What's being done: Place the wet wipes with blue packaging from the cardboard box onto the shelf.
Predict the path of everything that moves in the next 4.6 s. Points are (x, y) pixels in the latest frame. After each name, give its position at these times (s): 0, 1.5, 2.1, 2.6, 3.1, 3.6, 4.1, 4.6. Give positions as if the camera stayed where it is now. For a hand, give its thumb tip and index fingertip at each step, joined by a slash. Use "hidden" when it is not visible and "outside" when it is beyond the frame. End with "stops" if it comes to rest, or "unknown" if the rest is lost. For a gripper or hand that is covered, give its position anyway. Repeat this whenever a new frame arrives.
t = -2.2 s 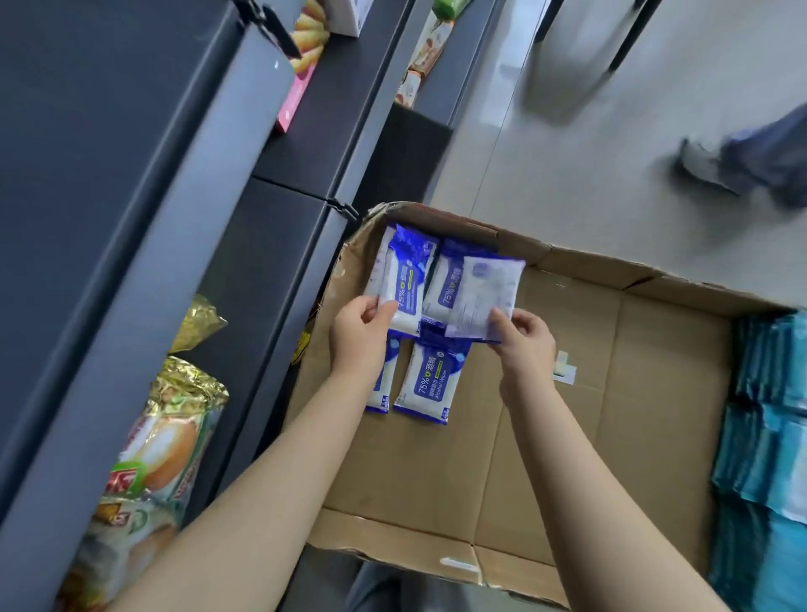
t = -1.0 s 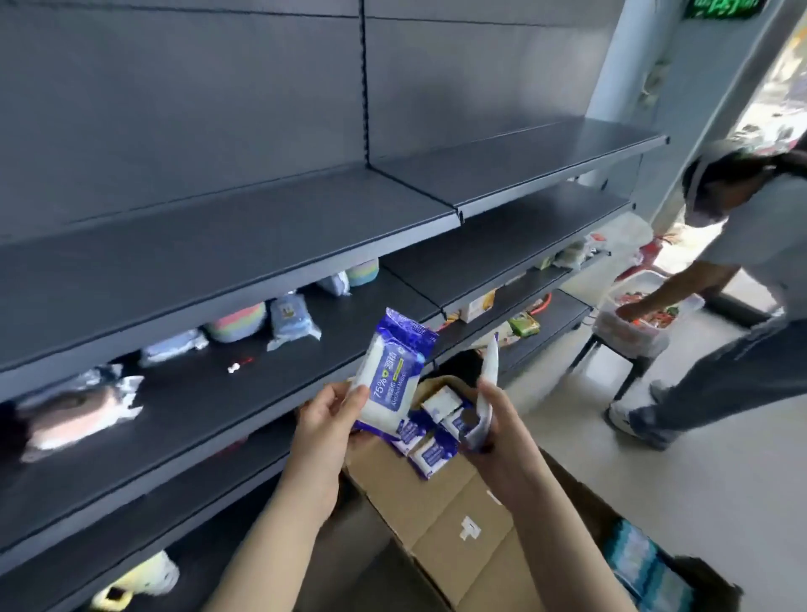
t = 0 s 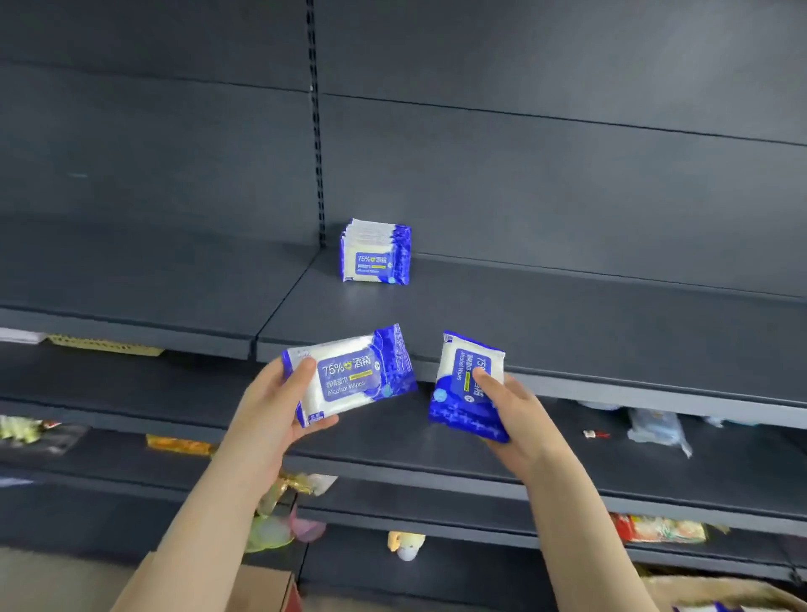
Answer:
blue and white wet wipes pack: (349, 375) (363, 248) hidden hidden hidden hidden hidden hidden
blue and white wet wipes pack: (469, 386) (367, 264) (370, 267) (378, 269) stops
left hand: (311, 359)/(316, 354) (350, 255)/(349, 233) (345, 277)/(353, 251) (384, 244)/(389, 211) (660, 374)/(670, 336) (804, 583)/outside outside/(744, 611) outside/(710, 599)
right hand: (471, 374)/(462, 372) (379, 269)/(387, 251) (386, 284)/(402, 255) (426, 262)/(444, 233) (761, 440)/(801, 407) outside outside outside

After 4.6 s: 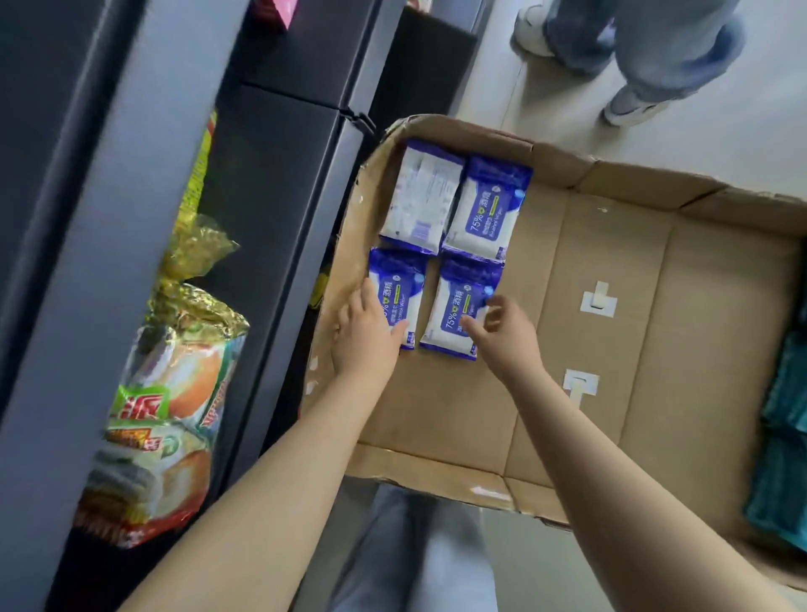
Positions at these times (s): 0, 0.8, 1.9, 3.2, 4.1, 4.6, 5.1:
blue and white wet wipes pack: (397, 297) (480, 426) hidden hidden hidden hidden hidden
blue and white wet wipes pack: (460, 307) (763, 365) hidden hidden hidden hidden hidden
left hand: (405, 317)/(364, 276) (490, 437)/(477, 441) unknown
right hand: (460, 316)/(484, 302) (743, 432)/(752, 394) unknown

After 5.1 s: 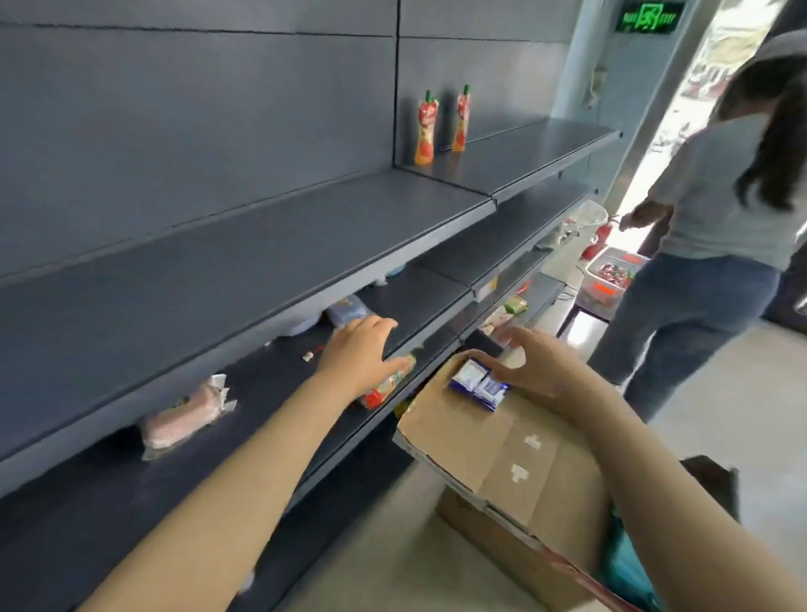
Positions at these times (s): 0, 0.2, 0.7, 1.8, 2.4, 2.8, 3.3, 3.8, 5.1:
blue and white wet wipes pack: (470, 375) (470, 375) (470, 375) (473, 373) (481, 371) (523, 342) (511, 312) (228, 438) outside
blue and white wet wipes pack: (489, 391) (489, 391) (489, 391) (492, 393) (529, 387) (570, 361) (548, 312) (323, 369) (11, 362)
left hand: (406, 354)/(395, 320) (458, 377)/(451, 348) (467, 367)/(460, 352) (467, 378)/(461, 378) (474, 367)/(470, 373) (502, 328)/(514, 339) (493, 310)/(501, 309) (208, 439)/(215, 427) outside
right hand: (489, 374)/(497, 337) (544, 395)/(548, 368) (529, 387)/(540, 379) (495, 390)/(502, 397) (531, 386)/(531, 388) (582, 354)/(572, 352) (570, 306)/(556, 306) (329, 358)/(316, 358) outside

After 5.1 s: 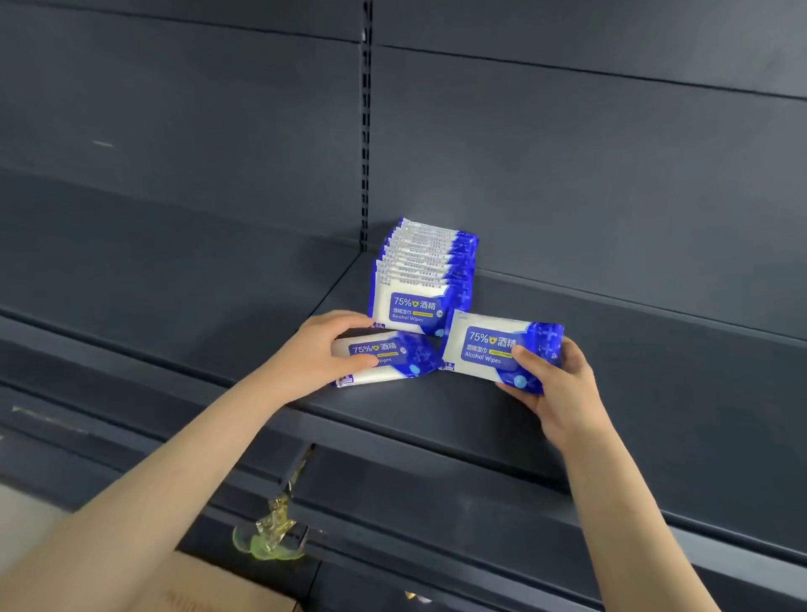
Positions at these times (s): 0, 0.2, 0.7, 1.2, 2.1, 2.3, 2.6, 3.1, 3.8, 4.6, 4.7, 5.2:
blue and white wet wipes pack: (385, 357) (384, 357) (396, 311) (372, 285) hidden hidden hidden hidden hidden hidden hidden hidden
blue and white wet wipes pack: (501, 350) (496, 351) (490, 341) (413, 321) (400, 320) (411, 327) stops
left hand: (373, 358)/(374, 323) (370, 360)/(361, 336) (367, 297)/(384, 285) (369, 262)/(372, 259) (378, 308)/(389, 268) (392, 286)/(400, 232) (507, 302)/(516, 245) outside outside outside outside outside
right hand: (513, 347)/(527, 336) (511, 351)/(513, 341) (508, 347)/(515, 334) (435, 322)/(458, 301) (427, 321)/(465, 299) (457, 306)/(497, 273) (618, 375)/(657, 321) outside outside outside outside outside

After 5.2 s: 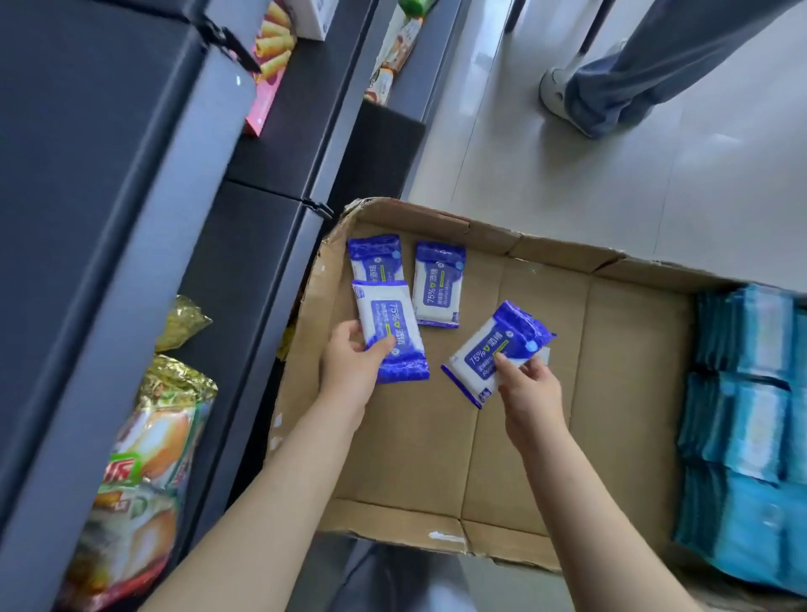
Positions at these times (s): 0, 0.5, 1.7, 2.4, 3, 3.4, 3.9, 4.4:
blue and white wet wipes pack: (391, 331) outside hidden hidden hidden hidden hidden hidden
blue and white wet wipes pack: (498, 353) outside hidden hidden hidden hidden hidden hidden
left hand: (390, 336)/(371, 323) outside unknown
right hand: (495, 360)/(497, 353) outside unknown

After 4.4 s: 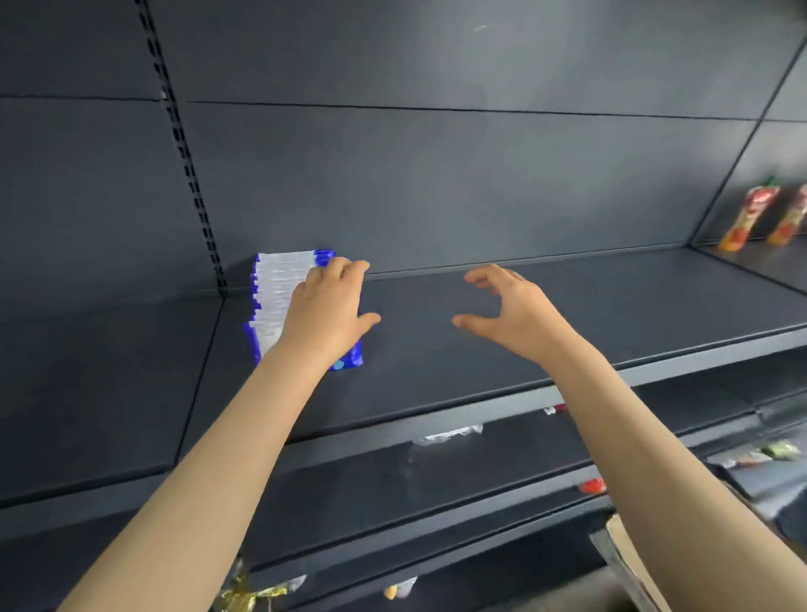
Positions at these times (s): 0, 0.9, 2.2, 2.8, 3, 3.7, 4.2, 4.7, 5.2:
blue and white wet wipes pack: (710, 520) (710, 520) (704, 519) (794, 517) outside outside (473, 574) (329, 404) (300, 354)
blue and white wet wipes pack: (750, 557) (750, 557) (747, 555) outside outside outside (599, 497) (459, 372) (365, 362)
left hand: (377, 313)/(362, 261) outside (695, 525)/(684, 520) (772, 510)/(769, 506) outside (789, 511)/(786, 509) (432, 563)/(414, 533) (287, 398)/(281, 386) (276, 346)/(263, 332)
right hand: (454, 320)/(465, 280) outside (744, 568)/(752, 578) outside outside outside (599, 490)/(622, 461) (461, 376)/(472, 359) (372, 364)/(382, 342)

